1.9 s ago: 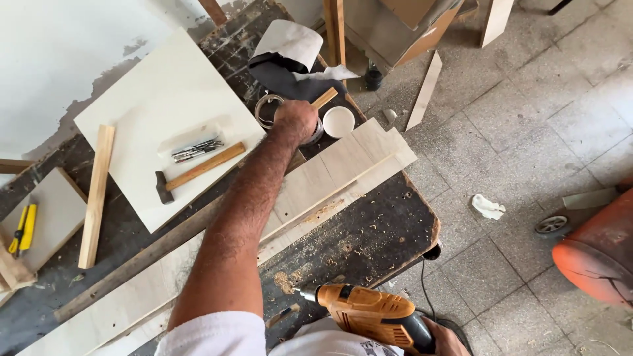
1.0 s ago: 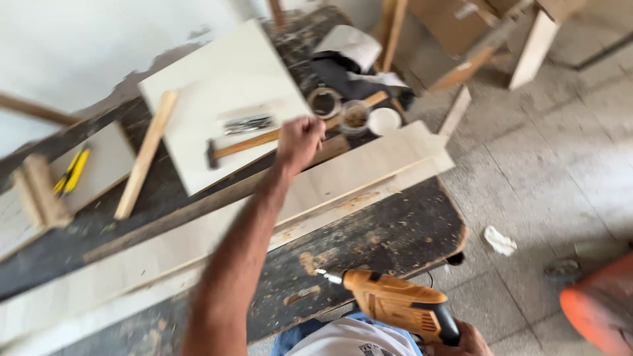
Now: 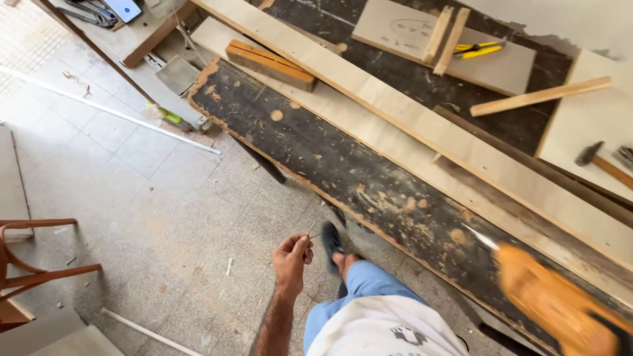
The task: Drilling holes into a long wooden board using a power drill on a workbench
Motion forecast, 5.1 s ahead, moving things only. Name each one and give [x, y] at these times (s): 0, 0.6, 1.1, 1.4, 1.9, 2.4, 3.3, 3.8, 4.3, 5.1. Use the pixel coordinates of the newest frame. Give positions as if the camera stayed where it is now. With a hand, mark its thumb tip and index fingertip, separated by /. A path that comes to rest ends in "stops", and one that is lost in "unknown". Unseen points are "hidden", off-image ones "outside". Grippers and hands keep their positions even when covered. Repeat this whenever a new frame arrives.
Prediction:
orange power drill: [554, 302] [373, 213] [363, 215] [375, 217] stops
long pale wooden board: [435, 133] [435, 133] [435, 133] [435, 133] [396, 127] [378, 120] [375, 115] [372, 116] [373, 121] [378, 129]
orange grooved wooden block: [270, 65] [270, 65] [270, 65] [272, 68] [272, 58] [270, 60] [267, 63] [272, 74] [275, 80] hidden
small metal screw: [313, 227] [272, 127] hidden hidden hidden hidden hidden hidden hidden hidden
left hand: [307, 238]/[310, 240] [266, 132]/[269, 134] [262, 110]/[258, 102] [241, 77]/[233, 44] [240, 54]/[241, 43] [235, 55]/[241, 41] [230, 55]/[239, 35] [236, 64]/[242, 44] [237, 67]/[240, 52] [243, 64]/[244, 56]
right hand: [563, 318]/[553, 316] [385, 207]/[397, 211] [363, 157]/[374, 146] [337, 91]/[345, 59] [339, 99]/[351, 64] [338, 98]/[353, 65] [332, 88]/[349, 50] [330, 88]/[347, 50] [331, 94]/[347, 58] [333, 100]/[345, 69]

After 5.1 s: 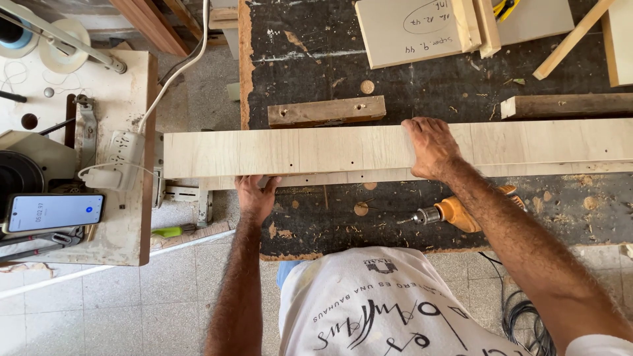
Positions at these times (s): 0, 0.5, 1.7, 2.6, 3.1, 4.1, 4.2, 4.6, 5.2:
long pale wooden board: [440, 144] [441, 145] [443, 146] [473, 135] [477, 139] [438, 148] [430, 147] [415, 147] [411, 145]
left hand: [275, 181]/[267, 170] [278, 177]/[272, 175] [272, 176]/[267, 178] [278, 173]/[279, 124] [276, 174]/[278, 124] [276, 178]/[276, 127] [275, 175]/[263, 127] [269, 176]/[261, 171] [267, 172]/[260, 169]
right hand: [416, 165]/[405, 124] [415, 165]/[404, 125] [415, 162]/[403, 124] [384, 179]/[393, 176] [380, 167]/[380, 173] [382, 160]/[379, 173] stops

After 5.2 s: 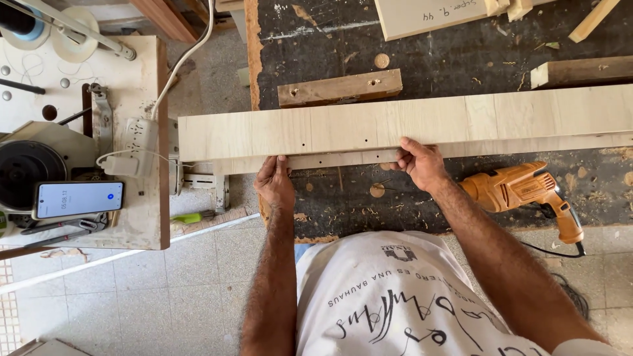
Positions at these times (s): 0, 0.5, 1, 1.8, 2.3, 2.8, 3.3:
long pale wooden board: [435, 121] [443, 120] [442, 120] [448, 118] [439, 122] [431, 123] [432, 124]
left hand: [282, 156]/[275, 154] [282, 156]/[276, 153] [266, 156]/[267, 153] [292, 106]/[275, 114] stops
right hand: [400, 139]/[399, 150] [399, 139]/[397, 152] [400, 139]/[398, 152] [401, 139]/[396, 153] [387, 183]/[380, 182] [379, 153]/[375, 151] [372, 142]/[366, 140]

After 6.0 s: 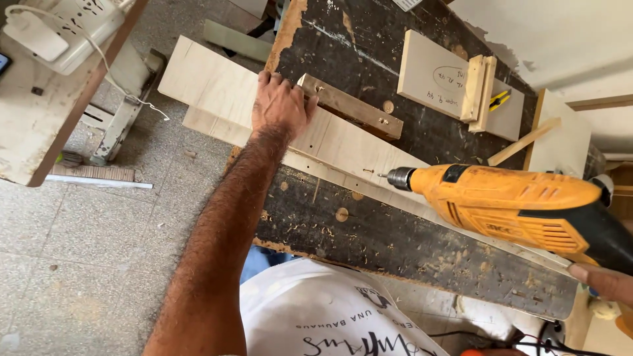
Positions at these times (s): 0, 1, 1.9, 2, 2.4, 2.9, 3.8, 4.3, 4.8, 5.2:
orange power drill: [500, 205] [495, 198] [494, 195] [493, 197] [491, 204] [488, 206] [474, 201] [467, 233] [439, 249] [453, 248]
long pale wooden board: [401, 170] [386, 161] [390, 157] [390, 155] [389, 154] [386, 151] [387, 155] [424, 175] [429, 179] [422, 177]
right hand: [569, 266]/[580, 230] [559, 250]/[569, 225] [548, 244]/[549, 200] [548, 249]/[555, 205] [547, 254]/[551, 201] [546, 257]/[546, 214] [551, 227]/[525, 177] [503, 291]/[517, 289] [448, 274]/[449, 273] [348, 219]/[346, 213]

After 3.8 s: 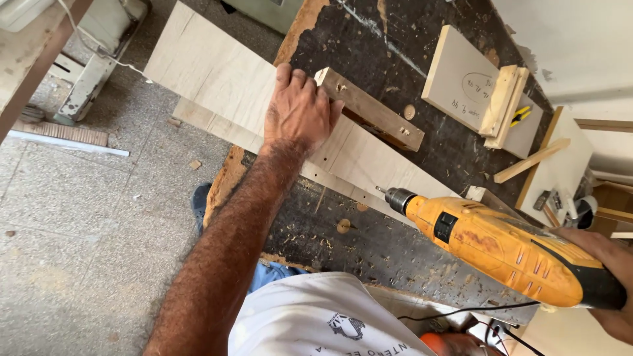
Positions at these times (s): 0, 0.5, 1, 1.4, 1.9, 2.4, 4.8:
orange power drill: [500, 249] [481, 276] [435, 267] [457, 278] [457, 278] hidden [491, 264]
long pale wooden board: [410, 181] [445, 204] [444, 203] [437, 200] [431, 200] [420, 190] [412, 207]
left hand: [344, 101]/[310, 108] [345, 97]/[313, 102] [344, 97]/[311, 103] [340, 99]/[316, 96] [342, 99]/[317, 95] [320, 100]/[316, 99] [340, 112]/[315, 116]
right hand: [573, 286]/[558, 229] [502, 333]/[516, 331] [437, 286]/[437, 285] [348, 230]/[346, 222] [345, 170]/[347, 168] [332, 148]/[335, 145] [558, 344]/[562, 317]

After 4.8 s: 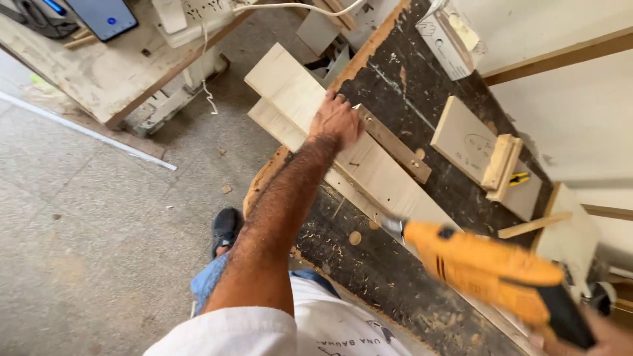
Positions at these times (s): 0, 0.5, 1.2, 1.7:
orange power drill: [485, 272] [488, 205] [490, 198] [490, 199]
long pale wooden board: [415, 206] [419, 223] [417, 221] [413, 220]
right hand: [540, 327]/[543, 306] [538, 267]/[558, 230] [543, 257]/[570, 219] [537, 255]/[568, 214]

